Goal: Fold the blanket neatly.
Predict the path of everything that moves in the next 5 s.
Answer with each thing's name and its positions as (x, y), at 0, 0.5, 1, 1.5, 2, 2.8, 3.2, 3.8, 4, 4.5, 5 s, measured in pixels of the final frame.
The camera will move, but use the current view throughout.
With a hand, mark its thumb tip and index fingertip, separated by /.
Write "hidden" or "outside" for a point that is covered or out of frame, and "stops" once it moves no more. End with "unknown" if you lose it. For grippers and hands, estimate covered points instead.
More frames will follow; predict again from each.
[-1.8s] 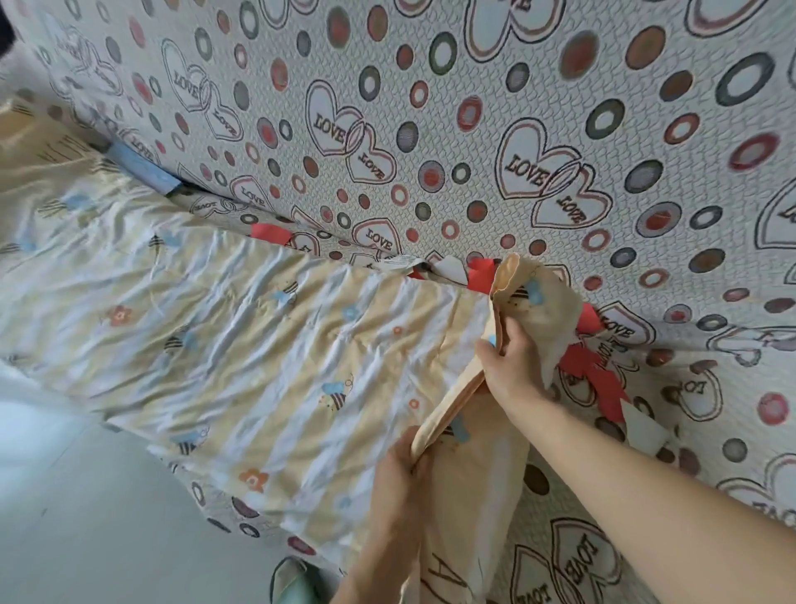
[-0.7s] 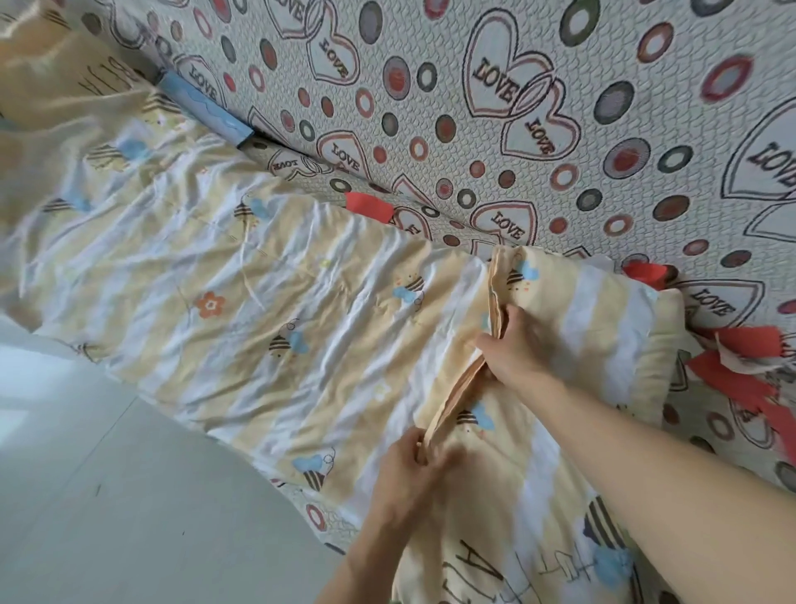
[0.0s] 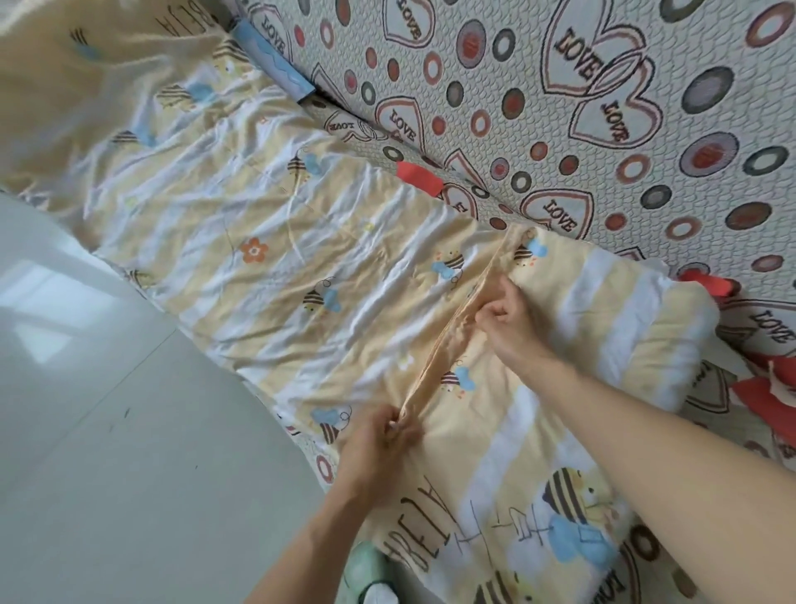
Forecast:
yellow striped bee blanket: (348, 286) (365, 303) (397, 306) (404, 308) (367, 272) (226, 217) (219, 220) (220, 208) (224, 212) (235, 213) (160, 146)
left hand: (420, 425)/(409, 432) (534, 455)/(505, 398) (636, 552)/(601, 468) (551, 587)/(553, 490) (466, 479)/(467, 479) (214, 313)/(229, 301) (228, 309)/(219, 293) (222, 303)/(250, 277) (301, 310)/(316, 271) (378, 445)/(352, 357) (222, 284)/(236, 255)
right hand: (473, 313)/(500, 278) (504, 347)/(495, 304) (605, 369)/(586, 323) (661, 366)/(689, 371) (634, 306)/(647, 313) (369, 154)/(403, 161) (332, 199)/(334, 163) (351, 224)/(351, 193) (380, 239)/(374, 216) (415, 257)/(453, 284) (363, 155)/(398, 116)

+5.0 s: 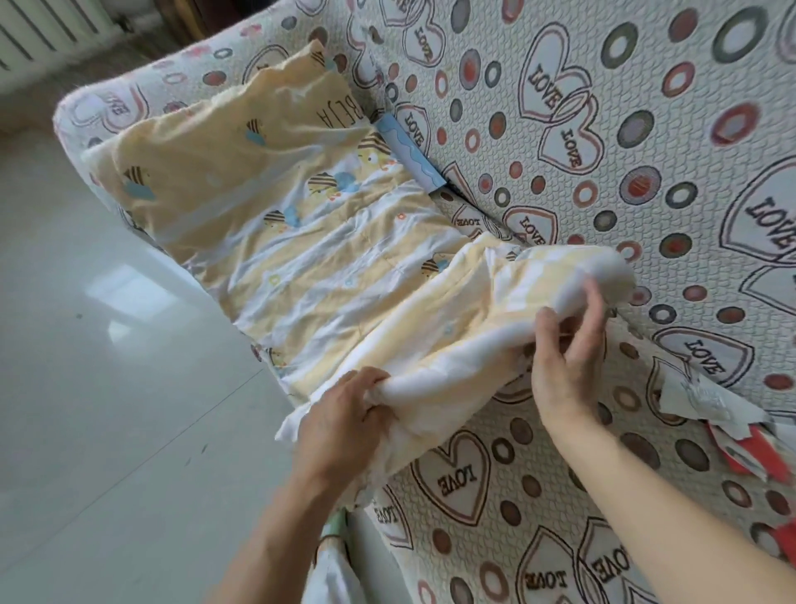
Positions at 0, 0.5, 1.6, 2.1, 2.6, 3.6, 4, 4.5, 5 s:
yellow striped bee blanket: (348, 274) (329, 253) (311, 244) (310, 227) (306, 211) (334, 250) (324, 248) (330, 252) (334, 256)
left hand: (379, 409)/(393, 379) (306, 337)/(317, 312) (213, 255)/(222, 249) (171, 179)/(183, 157) (181, 151)/(163, 143) (255, 266)/(277, 243) (274, 245)/(282, 228) (285, 267)/(301, 245) (292, 248)/(302, 248)
right hand: (545, 310)/(586, 277) (428, 251)/(420, 235) (351, 186)/(369, 163) (291, 179)/(301, 154) (235, 113)/(258, 124) (364, 197)/(369, 204) (348, 173)/(338, 145) (368, 179)/(386, 180) (372, 202)/(401, 182)

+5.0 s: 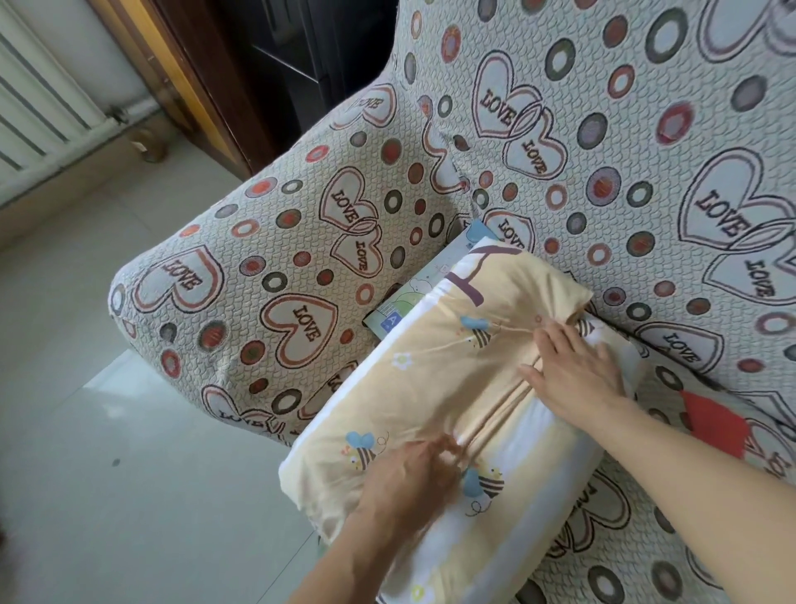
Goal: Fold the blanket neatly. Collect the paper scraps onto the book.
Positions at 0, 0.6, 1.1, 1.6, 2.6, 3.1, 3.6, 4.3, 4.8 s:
yellow striped bee blanket: (463, 411) (474, 420) (451, 342) (268, 236) (232, 261) (258, 278) stops
blue cartoon-cover paper book: (423, 284) (423, 284) (423, 284) (423, 284) (423, 284) (468, 313) (520, 350) (577, 404) (580, 436)
left hand: (456, 453)/(455, 438) (422, 374)/(396, 371) (424, 338)/(410, 334) (235, 231)/(224, 234) (328, 255)/(312, 219) (455, 371)/(450, 345) (460, 358)/(454, 337) (534, 424)/(502, 367) (523, 436)/(492, 377)
right hand: (519, 360)/(539, 323) (557, 422)/(564, 457) (469, 329)/(492, 344) (258, 210)/(287, 214) (388, 255)/(396, 232) (503, 349)/(496, 356) (573, 366)/(560, 367) (625, 442)/(630, 428) (637, 490)/(637, 471)

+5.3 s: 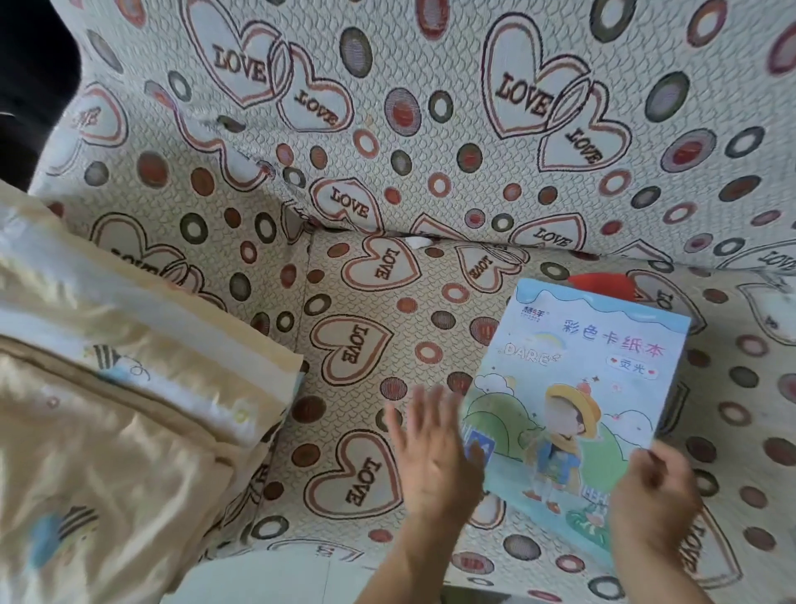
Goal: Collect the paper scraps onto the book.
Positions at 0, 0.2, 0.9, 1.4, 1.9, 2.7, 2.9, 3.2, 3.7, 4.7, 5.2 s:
yellow striped bee blanket: (112, 405) (112, 405) (22, 392) (111, 411) (111, 411) (111, 411) (111, 411) hidden hidden hidden hidden
blue cartoon-cover paper book: (572, 417) (526, 393) (395, 388) (449, 378) (524, 367) stops
pointed red paper scrap: (604, 285) (604, 285) (604, 285) (604, 285) (604, 285) (656, 293) (654, 296) (672, 307) (708, 310) outside outside
white printed paper scrap: hidden hidden hidden hidden (795, 310) (795, 310) (795, 310) (795, 310) (787, 308) (762, 328) outside
left hand: (476, 440)/(456, 390) (356, 426)/(332, 364) (203, 397)/(218, 380) (423, 406)/(412, 360) (570, 379)/(562, 344) (626, 325)/(589, 308) (664, 295)/(614, 305) (668, 308)/(667, 304) (697, 303)/(695, 302) (781, 317)/(793, 323) outside
right hand: (648, 457)/(644, 443) (602, 427)/(596, 413) (469, 395)/(457, 385) (521, 392)/(511, 383) (602, 373)/(599, 370) (676, 301)/(674, 313) (681, 309)/(675, 310) (729, 314)/(729, 316) outside/(785, 327) outside outside

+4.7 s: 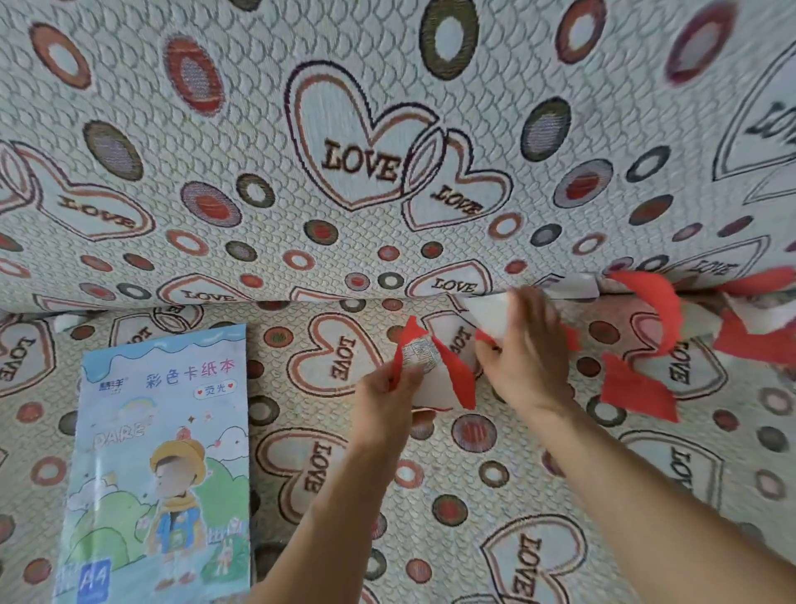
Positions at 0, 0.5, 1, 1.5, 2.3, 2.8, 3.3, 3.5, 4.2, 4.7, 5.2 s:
pointed red paper scrap: (445, 364) (500, 372) (493, 389) (448, 365) (473, 423) (474, 433) (480, 437) (490, 430) (476, 422) (488, 417) (439, 387)
white printed paper scrap: (425, 370) (474, 377) (466, 392) (464, 385) (428, 401) (428, 408) (431, 410) hidden hidden hidden hidden
red and white paper scraps: (498, 318) (523, 327) (510, 334) (514, 356) (515, 372) (512, 399) (504, 362) (470, 418) (449, 416) (462, 404) (419, 395)
small white paper scrap: hidden hidden hidden hidden hidden hidden (539, 439) (536, 440) (527, 447) (532, 419) (443, 415)
left hand: (420, 364)/(432, 369) (475, 376)/(481, 380) (463, 390)/(475, 394) (462, 385)/(477, 387) (454, 417)/(458, 414) (454, 427)/(460, 425) (449, 426)/(465, 431) (471, 418)/(479, 426) (456, 422)/(452, 420) (470, 411)/(465, 410) (438, 406)/(450, 411)
right hand: (482, 340)/(509, 301) (543, 329)/(534, 336) (504, 327)/(496, 298) (518, 339)/(541, 366) (530, 363)/(548, 335) (526, 379)/(533, 370) (536, 367)/(533, 376) (500, 425)/(509, 440) (529, 418)/(539, 421) (543, 406)/(546, 416) (445, 405)/(456, 415)

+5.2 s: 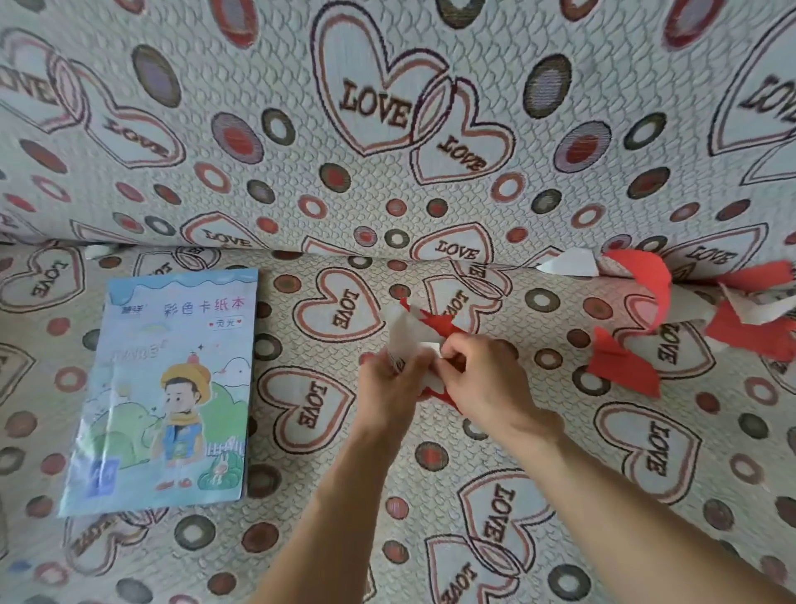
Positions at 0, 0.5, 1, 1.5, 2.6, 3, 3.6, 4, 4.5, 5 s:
blue cartoon-cover paper book: (168, 386) (168, 386) (175, 386) (227, 384) (505, 404) (544, 421) (565, 406) (557, 398) (555, 398) (569, 397)
pointed red paper scrap: (429, 336) (270, 347) (210, 377) (239, 365) (511, 391) (549, 416) (557, 409) (565, 394) stops
red and white paper scraps: (409, 338) (246, 353) (191, 381) (228, 372) (487, 403) (523, 428) (516, 417) (496, 414) (496, 416) (515, 425)
torn red paper strip: (623, 365) (623, 365) (623, 365) (623, 365) (623, 365) (605, 369) (533, 399) (523, 400) (524, 400) (538, 404)
rounded white paper scrap: (570, 263) (570, 263) (570, 263) (570, 263) (570, 263) (570, 263) (570, 263) (563, 262) (569, 265) (547, 397)
left hand: (426, 351)/(437, 358) (260, 365)/(261, 367) (167, 394)/(78, 405) (200, 372)/(189, 383) (501, 402)/(479, 400) (534, 425)/(520, 432) (585, 397)/(550, 422) (546, 401)/(533, 407) (545, 402)/(537, 408) (563, 410)/(545, 410)
right hand: (433, 354)/(442, 363) (269, 365)/(294, 372) (219, 379)/(230, 387) (265, 362)/(277, 355) (552, 368)/(558, 337) (640, 353)/(644, 357) (562, 387)/(572, 402) (589, 277)/(592, 272) (593, 282)/(592, 292) (583, 411)/(605, 433)

